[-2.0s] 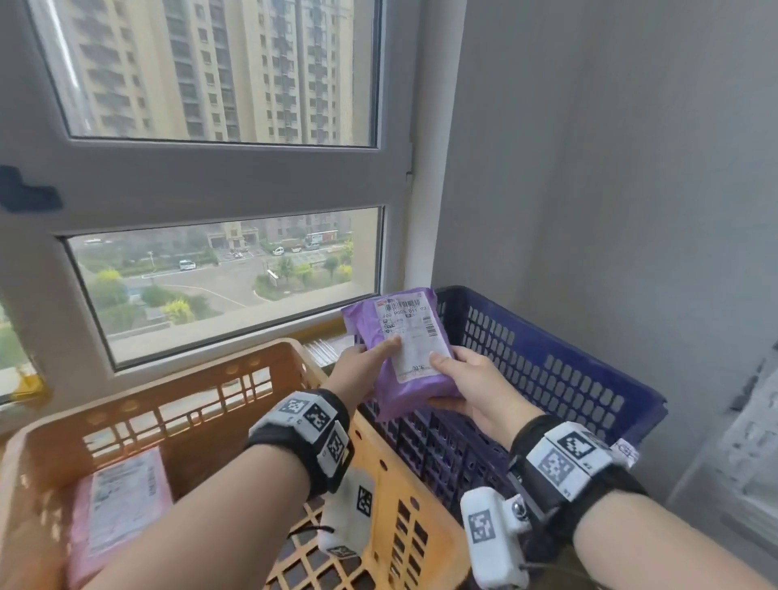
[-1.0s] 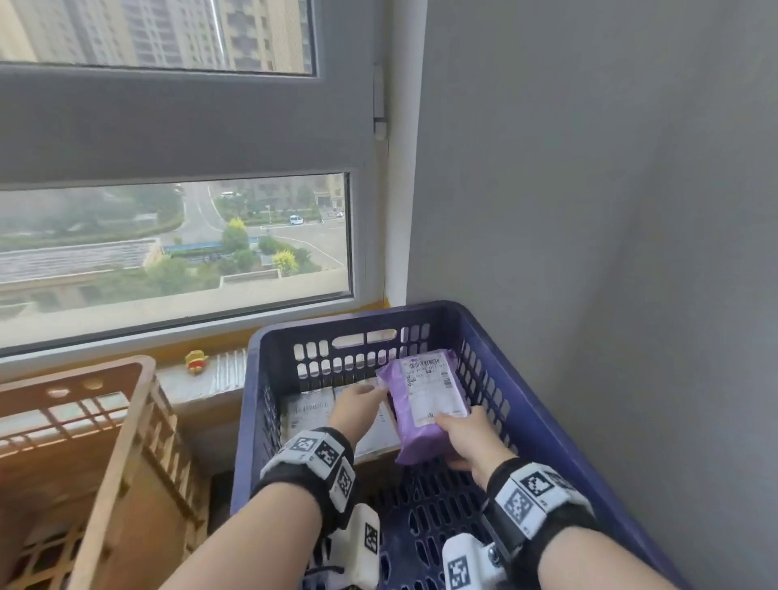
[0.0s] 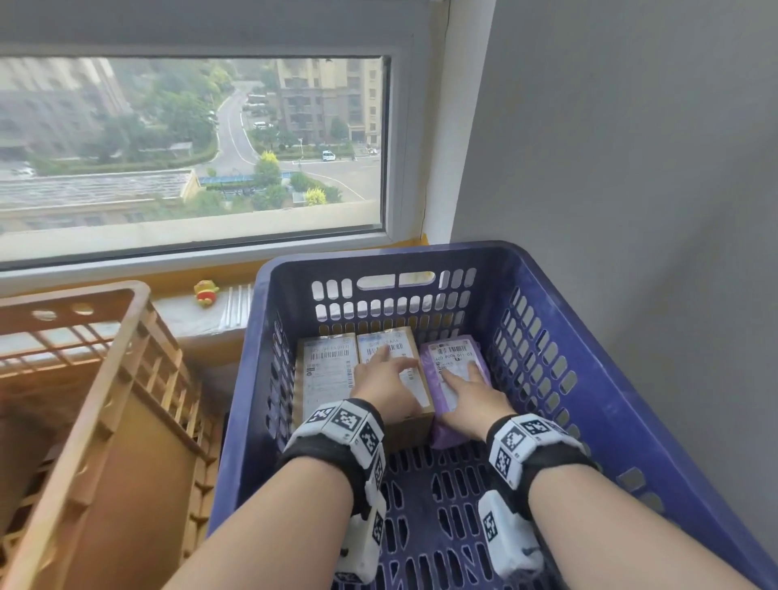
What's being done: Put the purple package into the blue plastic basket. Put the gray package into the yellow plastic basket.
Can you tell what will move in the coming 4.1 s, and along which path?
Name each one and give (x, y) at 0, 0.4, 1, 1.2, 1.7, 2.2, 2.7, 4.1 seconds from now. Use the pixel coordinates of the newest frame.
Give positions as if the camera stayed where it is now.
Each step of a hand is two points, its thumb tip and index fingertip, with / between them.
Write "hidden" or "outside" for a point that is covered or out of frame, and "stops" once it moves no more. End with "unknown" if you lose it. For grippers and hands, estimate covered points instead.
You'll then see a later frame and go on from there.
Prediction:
purple package: (456, 386) (456, 389) (461, 409) (461, 409) hidden hidden hidden hidden
left hand: (408, 410)/(418, 358) (412, 397)/(420, 367) (387, 348)/(403, 336) (357, 337)/(374, 328) outside unknown
right hand: (441, 414)/(440, 366) (459, 386)/(447, 358) (453, 331)/(431, 341) (414, 316)/(399, 331) (13, 358)/(22, 387) unknown

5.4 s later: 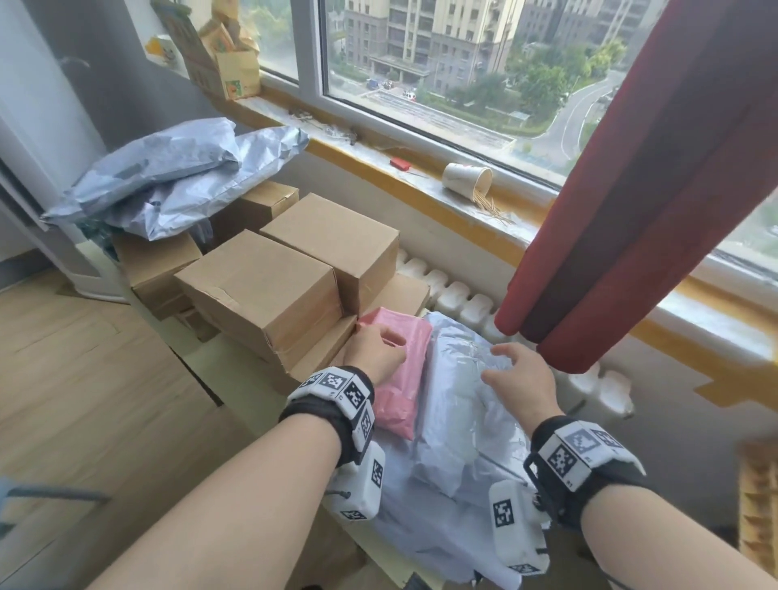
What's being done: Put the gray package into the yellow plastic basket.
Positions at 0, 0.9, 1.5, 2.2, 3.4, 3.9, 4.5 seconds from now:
gray package: (462, 401) (511, 386) (527, 302) (527, 248) (520, 258) (543, 263) (581, 349)
left hand: (399, 353)/(408, 344) (480, 335)/(463, 329) (530, 234)/(486, 236) (462, 271)/(490, 213) (482, 247)/(453, 276) (502, 291)/(494, 231) (557, 312)/(528, 223)
right hand: (488, 375)/(490, 350) (560, 352)/(556, 361) (590, 283)/(578, 298) (606, 222)/(559, 270) (546, 310)/(559, 295) (594, 304)/(699, 278) (624, 355)/(632, 337)

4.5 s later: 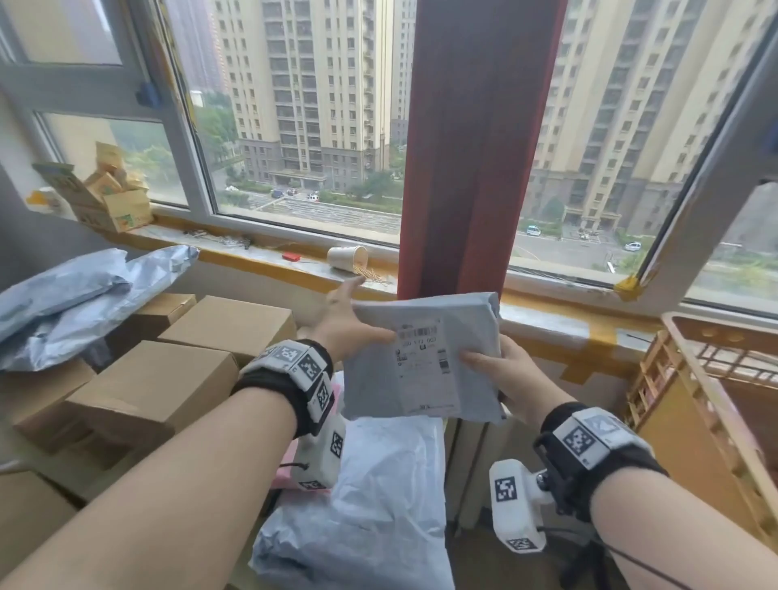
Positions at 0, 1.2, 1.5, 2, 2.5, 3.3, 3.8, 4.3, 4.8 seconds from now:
gray package: (423, 359) (486, 369) (522, 409) (633, 396) outside outside outside (768, 476) outside
left hand: (398, 336)/(367, 279) (444, 342)/(426, 343) (475, 373)/(460, 376) (568, 361)/(547, 367) outside/(751, 344) outside (744, 426)/(722, 386) (721, 425)/(712, 385) (719, 419)/(710, 380)
right hand: (455, 355)/(464, 342) (545, 364)/(542, 371) (590, 403)/(587, 414) (728, 454)/(746, 455) outside outside outside outside (765, 501)/(741, 444)

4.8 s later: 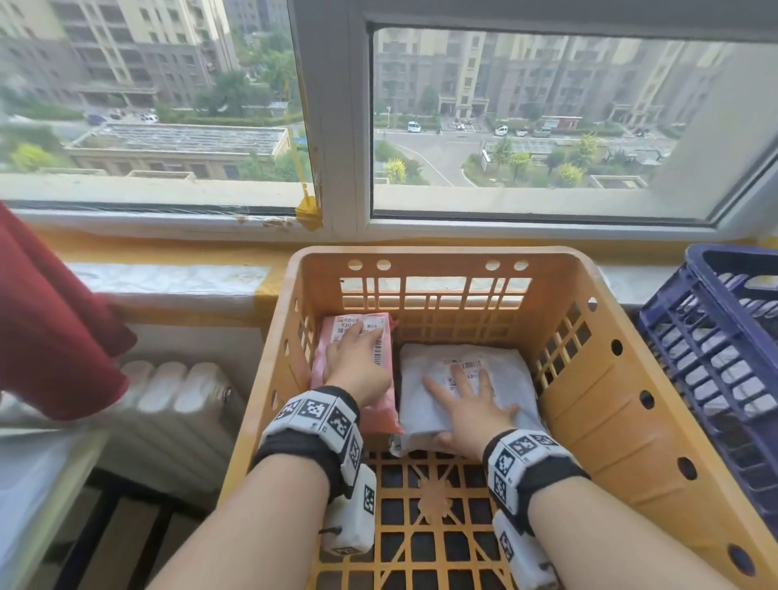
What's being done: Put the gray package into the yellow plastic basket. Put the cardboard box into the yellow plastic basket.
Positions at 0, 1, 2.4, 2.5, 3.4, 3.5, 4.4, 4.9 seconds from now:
gray package: (466, 392) (473, 409) hidden hidden hidden hidden hidden hidden
left hand: (370, 374)/(378, 320) (444, 364)/(449, 343) outside outside outside outside outside outside
right hand: (434, 438)/(425, 377) (460, 388)/(457, 361) outside outside outside outside outside outside

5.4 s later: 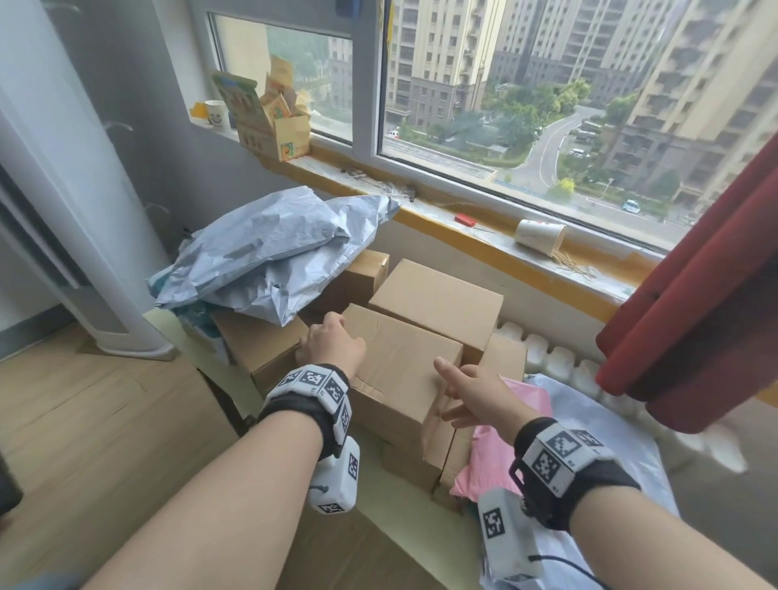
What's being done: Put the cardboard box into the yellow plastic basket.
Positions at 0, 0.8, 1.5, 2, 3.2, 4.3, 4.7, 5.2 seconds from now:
brown cardboard box: (395, 371) (466, 353) (527, 328) (540, 350) (633, 416) outside outside hidden
left hand: (350, 337)/(337, 316) (412, 276)/(388, 268) (445, 214)/(418, 256) (484, 304)/(477, 325) (600, 394)/(578, 379) outside outside unknown
right hand: (434, 358)/(441, 383) (566, 307)/(549, 353) (616, 361)/(637, 324) (666, 349)/(657, 337) (692, 464)/(666, 417) outside unknown

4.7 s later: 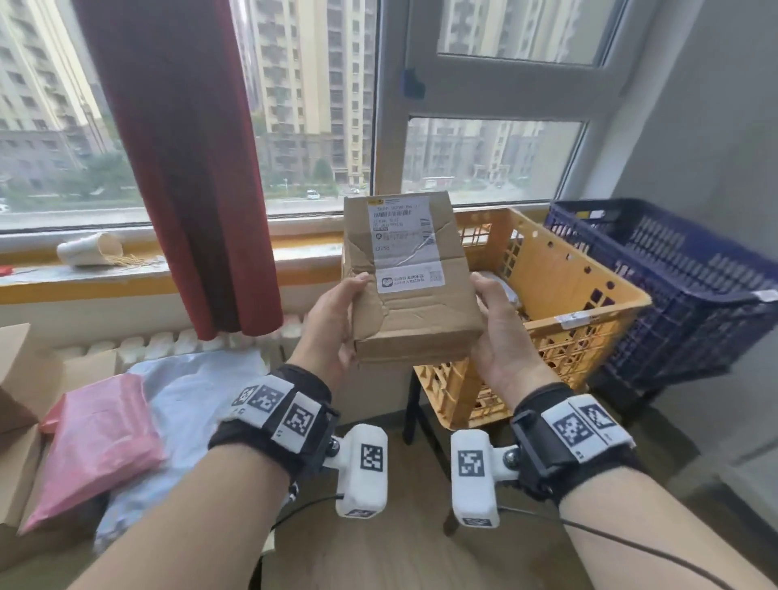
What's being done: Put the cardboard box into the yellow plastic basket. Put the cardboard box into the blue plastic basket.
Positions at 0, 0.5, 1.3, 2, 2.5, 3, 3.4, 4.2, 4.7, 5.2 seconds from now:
brown cardboard box: (410, 277) (538, 227) (554, 182) (489, 225) (475, 261) (469, 274) (469, 278) (476, 269) (467, 271) (467, 271)
left hand: (370, 281)/(377, 278) (512, 222)/(502, 234) (550, 184)/(505, 198) (459, 222)/(453, 232) (449, 257)/(451, 260) (450, 268)/(435, 256) (447, 269)/(433, 254) (454, 260)/(439, 246) (454, 239)/(452, 240) (430, 232)/(437, 234)
right hand: (471, 271)/(439, 272) (615, 238)/(589, 252) (589, 185)/(575, 212) (521, 208)/(522, 214) (509, 246)/(501, 253) (499, 260)/(490, 245) (498, 263)/(486, 247) (498, 252)/(489, 240) (493, 233)/(484, 230) (460, 223)/(457, 231)

